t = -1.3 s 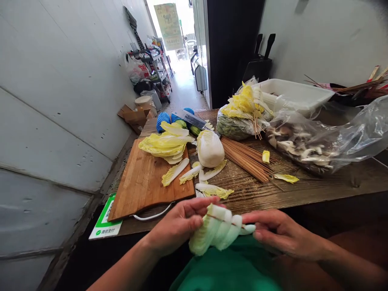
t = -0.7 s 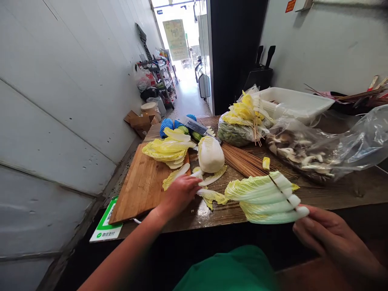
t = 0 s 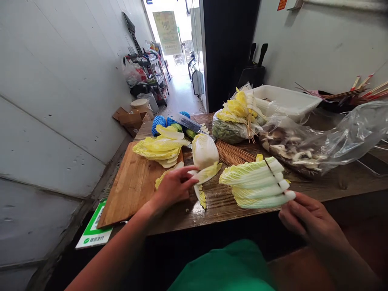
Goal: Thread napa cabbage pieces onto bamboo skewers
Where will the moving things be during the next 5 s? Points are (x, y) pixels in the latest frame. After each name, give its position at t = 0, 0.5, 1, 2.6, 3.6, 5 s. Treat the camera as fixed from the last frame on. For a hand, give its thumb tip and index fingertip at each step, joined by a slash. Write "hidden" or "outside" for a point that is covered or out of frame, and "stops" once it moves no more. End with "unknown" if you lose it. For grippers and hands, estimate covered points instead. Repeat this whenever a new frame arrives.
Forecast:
bamboo skewer threaded with cabbage pieces: (258, 184) (216, 192) (182, 188) (181, 183) (198, 179) (183, 183)
narrow napa cabbage leaf piece: (205, 174) (162, 185) (141, 171) (152, 172) (166, 170) (152, 173)
left hand: (198, 180)/(200, 170) (165, 191)/(169, 178) (145, 164)/(152, 154) (161, 160)/(165, 161) (177, 162)/(181, 161) (164, 164)/(166, 158)
right hand: (286, 201)/(287, 211) (239, 202)/(229, 205) (203, 190)/(195, 193) (198, 178)/(192, 184) (209, 179)/(205, 183) (199, 177)/(196, 185)

